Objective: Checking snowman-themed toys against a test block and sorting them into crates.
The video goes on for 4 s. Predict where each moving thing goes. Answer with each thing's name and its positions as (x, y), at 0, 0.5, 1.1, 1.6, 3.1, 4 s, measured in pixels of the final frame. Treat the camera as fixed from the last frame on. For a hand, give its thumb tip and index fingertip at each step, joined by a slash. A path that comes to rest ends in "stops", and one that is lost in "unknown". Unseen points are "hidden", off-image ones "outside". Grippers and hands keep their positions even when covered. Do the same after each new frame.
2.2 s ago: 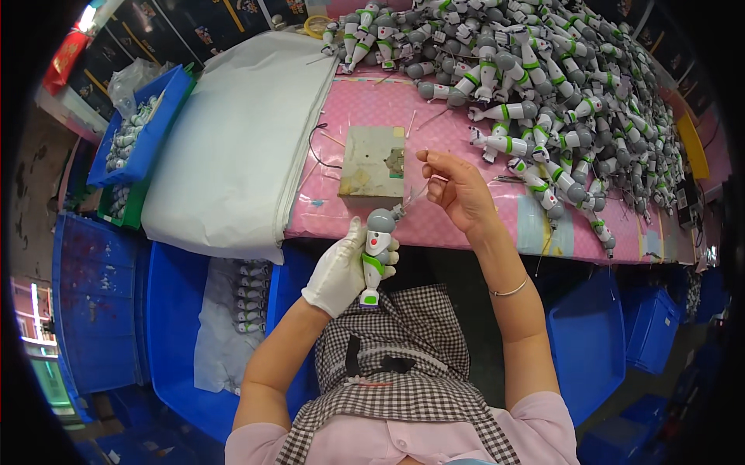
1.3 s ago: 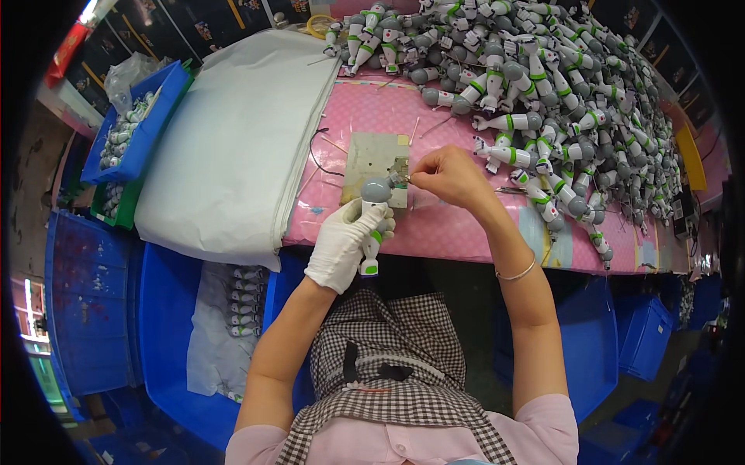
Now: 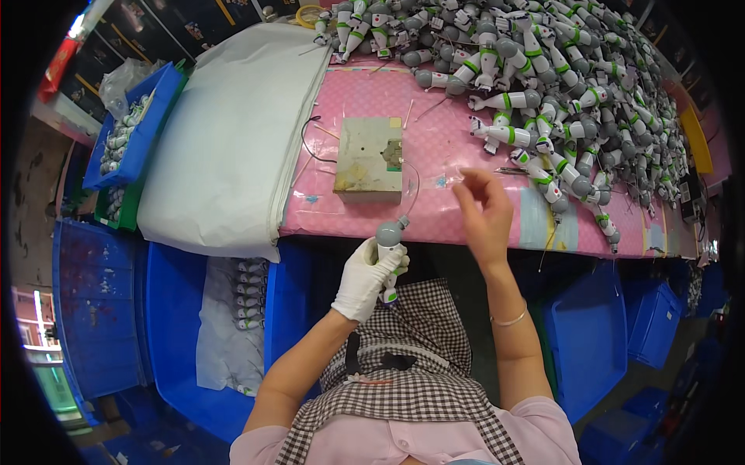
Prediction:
white and green toy with gray ball end: (389, 258) (392, 255) (393, 255) (394, 255) (397, 256) (386, 274)
thin wooden stick: (456, 181) (410, 245) (407, 246) (407, 244) (406, 246) hidden
left hand: (399, 248)/(398, 244) (405, 255)/(404, 246) (405, 255)/(405, 246) (404, 254)/(405, 246) (407, 257)/(407, 247) (359, 240)/(410, 247)
right hand: (458, 187)/(462, 175) (423, 257)/(421, 247) (421, 256)/(417, 247) (420, 254)/(416, 245) (425, 252)/(419, 244) (446, 168)/(437, 163)

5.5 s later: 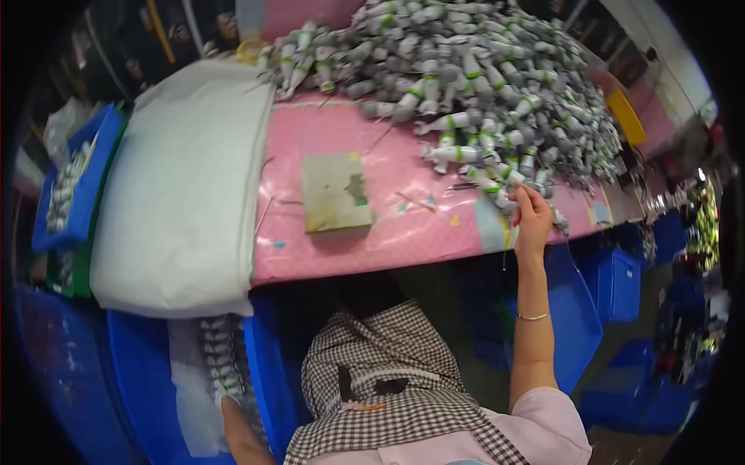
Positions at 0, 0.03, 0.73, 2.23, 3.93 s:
white and green toy with gray ball end: (494, 191) (494, 191) (504, 194) (299, 218) (299, 220)
thin wooden stick: (416, 201) (416, 201) (416, 201) (357, 205) (316, 228)
left hand: (229, 381)/(219, 387) (226, 383)/(217, 388) (358, 300)/(360, 284) (291, 223)/(276, 215) (287, 219)/(284, 217)
right hand: (517, 188)/(512, 183) (523, 185)/(518, 179) (489, 207)/(502, 182) (367, 215)/(368, 207) (334, 239)/(335, 236)

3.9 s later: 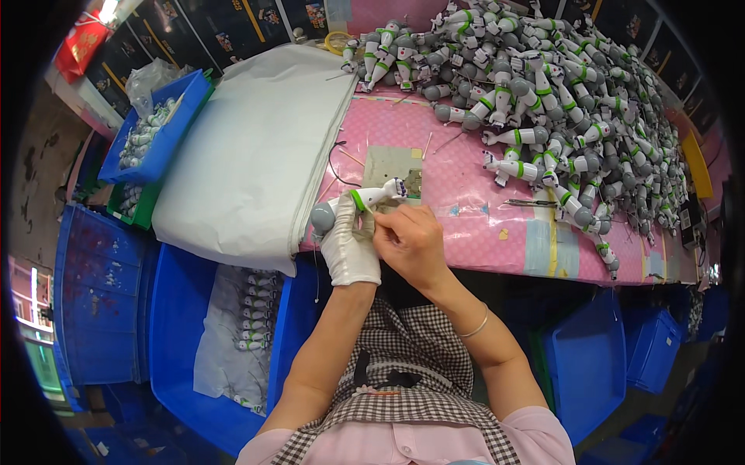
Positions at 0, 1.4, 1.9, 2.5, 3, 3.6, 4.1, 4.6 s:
white and green toy with gray ball end: (357, 201) (393, 261) (388, 227) (389, 225) (287, 262) (264, 366) hidden hidden
white and green toy with gray ball end: (503, 99) (503, 99) (503, 99) (503, 99) (503, 99) (460, 80) (439, 151) (336, 239)
thin wooden stick: (371, 212) hidden hidden hidden (465, 205) stops
left hand: (347, 198)/(345, 196) (407, 249)/(409, 253) (398, 213)/(403, 214) (399, 212)/(404, 214) (295, 250)/(291, 243) (252, 356)/(254, 361) (251, 345)/(255, 351) (321, 213)/(332, 199)
right hand: (384, 224)/(385, 221) (430, 199)/(429, 200) (430, 189)/(431, 187) (425, 188)/(435, 193) (493, 115)/(511, 106) (475, 105)/(474, 98) (448, 176)/(449, 174) (364, 251)/(342, 249)

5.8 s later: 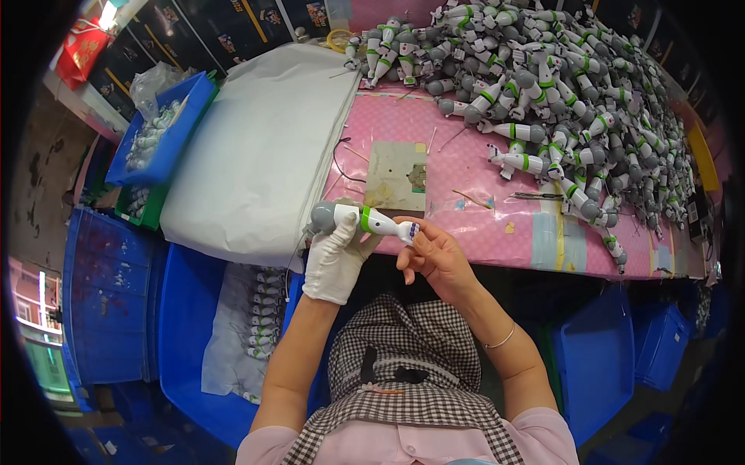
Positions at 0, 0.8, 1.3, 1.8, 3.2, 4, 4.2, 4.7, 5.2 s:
white and green toy with gray ball end: (364, 220) (372, 204) (372, 205) (334, 205) (395, 217) (231, 366) (257, 380) hidden hidden
white and green toy with gray ball end: (484, 101) (484, 101) (484, 101) (484, 101) (484, 101) (480, 79) (479, 74) (450, 102) (345, 227)
thin wooden stick: (471, 199) (380, 206) (383, 207) (463, 189) hidden hidden hidden hidden (474, 194)
left hand: (349, 218)/(348, 204) (369, 212)/(357, 206) (371, 214)/(359, 205) (292, 177)/(338, 154) (399, 201)/(409, 204) (229, 352)/(229, 356) (255, 371)/(258, 375) (253, 359)/(250, 366) (324, 203)/(335, 191)
right hand: (418, 233)/(396, 222) (392, 214)/(390, 206) (397, 220)/(394, 212) (469, 183)/(473, 178) (433, 183)/(438, 186) (503, 91)/(490, 87) (494, 77)/(489, 64) (455, 114)/(464, 88) (387, 227)/(361, 233)

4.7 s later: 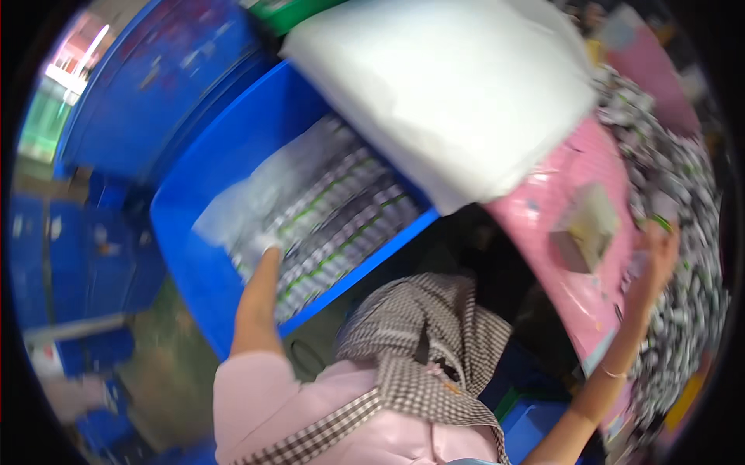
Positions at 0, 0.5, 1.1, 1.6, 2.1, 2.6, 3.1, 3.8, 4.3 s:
white and green toy with gray ball end: (660, 223) (577, 251) (588, 268) (574, 310) (587, 300) (596, 272) (594, 271) (584, 348) (255, 246)
left hand: (269, 225)/(258, 229) (559, 199)/(555, 187) (554, 189)/(574, 212) (552, 239)/(557, 274) (574, 290)/(564, 284) (591, 258)/(579, 255) (587, 256)/(579, 256) (566, 365)/(566, 349) (256, 229)/(252, 234)
right hand: (653, 231)/(665, 218) (568, 261)/(543, 241) (527, 295)/(541, 282) (614, 252)/(602, 233) (603, 251)/(601, 245) (597, 253)/(594, 254) (595, 250)/(590, 252) (635, 285)/(641, 273) (657, 276)/(665, 273)

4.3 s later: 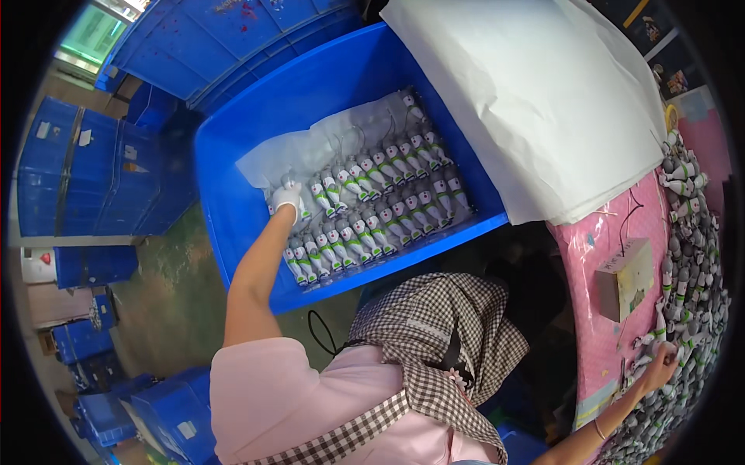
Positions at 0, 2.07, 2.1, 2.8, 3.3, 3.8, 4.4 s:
white and green toy with gray ball end: (652, 352) (554, 321) (554, 322) (546, 307) (547, 309) (558, 333) (592, 312)
thin wooden stick: hidden (629, 326) (627, 322) (606, 338) (606, 339) (636, 340) (641, 346)
left hand: (302, 183)/(295, 187) (556, 331)/(553, 319) (557, 331)/(551, 323) (542, 331)/(546, 312) (543, 335)/(547, 316) (574, 288)/(554, 342) (604, 233)/(588, 242)
right hand: (662, 344)/(670, 344) (619, 322)/(627, 323) (618, 320)/(624, 322) (585, 328)/(591, 326) (585, 329)/(590, 326) (628, 330)/(632, 327) (551, 366)/(573, 351)

